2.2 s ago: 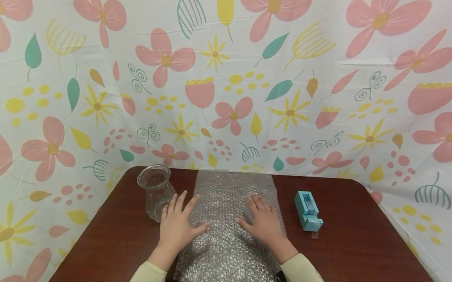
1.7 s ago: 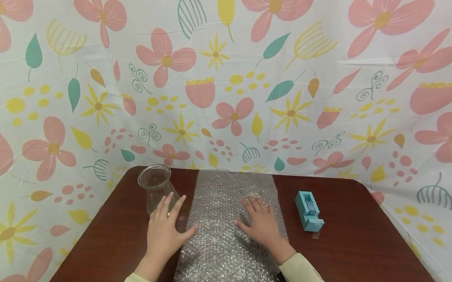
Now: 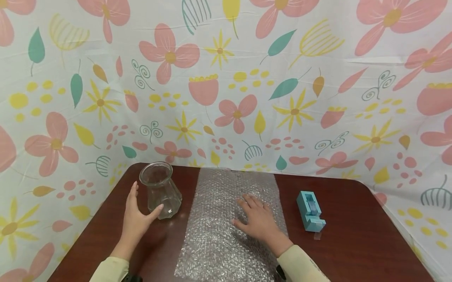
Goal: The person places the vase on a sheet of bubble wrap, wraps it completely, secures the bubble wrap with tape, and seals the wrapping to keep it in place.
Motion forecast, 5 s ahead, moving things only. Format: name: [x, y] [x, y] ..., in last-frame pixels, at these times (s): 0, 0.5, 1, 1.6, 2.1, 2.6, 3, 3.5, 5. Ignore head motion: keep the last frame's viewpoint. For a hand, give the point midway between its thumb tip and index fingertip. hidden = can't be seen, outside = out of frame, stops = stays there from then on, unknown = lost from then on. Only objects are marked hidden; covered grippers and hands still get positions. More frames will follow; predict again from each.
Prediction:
clear glass vase: [162, 192] [162, 192] [161, 192] [162, 192] [168, 193] [175, 193] [184, 192] [195, 194] [220, 207]
left hand: [156, 193] [160, 191] [163, 192] [164, 193] [171, 193] [180, 191] [188, 195] [197, 198] [229, 214]
right hand: [242, 210] [242, 211] [242, 211] [243, 212] [250, 210] [255, 202] [248, 199] [244, 197] [228, 210]

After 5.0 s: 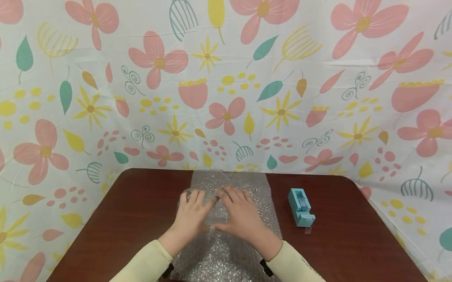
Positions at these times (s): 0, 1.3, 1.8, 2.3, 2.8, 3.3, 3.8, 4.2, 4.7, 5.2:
clear glass vase: [213, 206] [222, 215] [224, 223] [225, 232] [226, 241] [227, 245] [226, 245] [226, 245] [227, 243] [228, 242]
left hand: [223, 213] [227, 215] [229, 223] [229, 233] [231, 243] [233, 245] [234, 245] [233, 246] [233, 244] [233, 242]
right hand: [222, 209] [232, 215] [237, 222] [238, 232] [239, 242] [239, 246] [240, 246] [240, 264] [239, 271] [237, 269]

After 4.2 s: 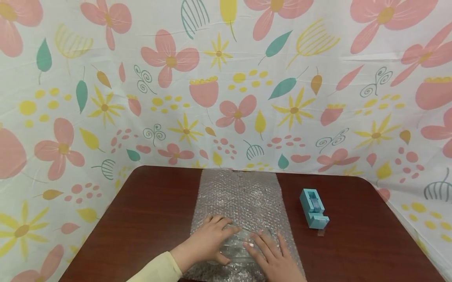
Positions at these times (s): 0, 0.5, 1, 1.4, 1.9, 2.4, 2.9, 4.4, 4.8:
clear glass vase: [237, 245] [238, 243] [238, 242] [237, 240] [237, 239] [236, 238] stops
left hand: [243, 246] [243, 244] [244, 242] [244, 240] [243, 239] [242, 244] [246, 247] [246, 234] [246, 234]
right hand: [251, 265] [249, 272] [248, 270] [257, 245] [256, 242] [255, 240] [254, 237] [253, 232] [254, 232]

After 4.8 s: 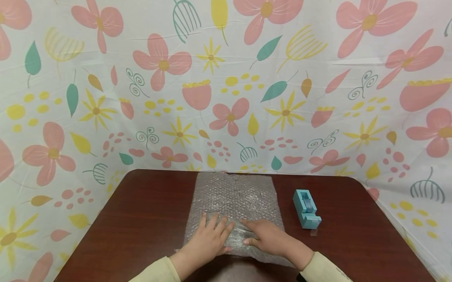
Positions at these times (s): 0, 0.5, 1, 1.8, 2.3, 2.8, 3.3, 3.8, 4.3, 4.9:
bubble wrap sheet: [233, 220] [232, 221] [232, 225] [232, 225] [232, 226] [232, 226] [233, 226] [232, 226] [230, 225] [226, 226]
left hand: [240, 235] [239, 237] [237, 240] [240, 234] [240, 235] [243, 238] [244, 245] [243, 247] [239, 247] [234, 234]
right hand: [248, 233] [247, 235] [244, 239] [245, 234] [245, 235] [244, 237] [243, 234] [243, 234] [238, 230] [236, 232]

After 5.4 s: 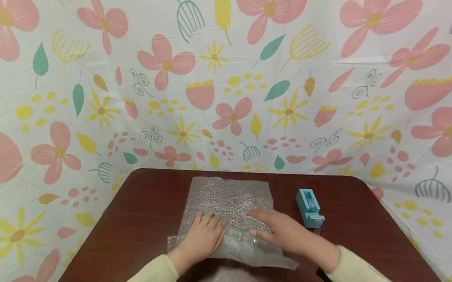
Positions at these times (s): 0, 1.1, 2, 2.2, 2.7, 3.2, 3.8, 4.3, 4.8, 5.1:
clear glass vase: [226, 238] [227, 236] [227, 234] [226, 233] [225, 230] [225, 228] [226, 224] [225, 222] [226, 226] [227, 233]
bubble wrap sheet: [229, 224] [230, 222] [231, 220] [230, 220] [229, 218] [230, 217] [229, 215] [229, 214] [229, 219] [229, 225]
left hand: [233, 226] [236, 234] [232, 225] [230, 223] [228, 218] [229, 213] [239, 220] [233, 226] [235, 229] [236, 235]
right hand: [254, 224] [238, 236] [238, 231] [237, 230] [233, 232] [235, 228] [236, 223] [236, 217] [238, 215] [240, 221]

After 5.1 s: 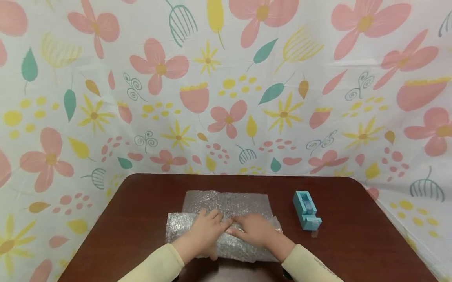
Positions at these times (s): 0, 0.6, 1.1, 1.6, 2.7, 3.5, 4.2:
clear glass vase: [224, 237] [225, 240] [225, 236] [225, 233] [225, 226] [226, 224] [228, 233]
left hand: [233, 240] [233, 241] [231, 233] [222, 232] [219, 224] [219, 221] [223, 224]
right hand: [237, 225] [247, 246] [247, 240] [246, 236] [242, 220] [254, 224] [245, 237]

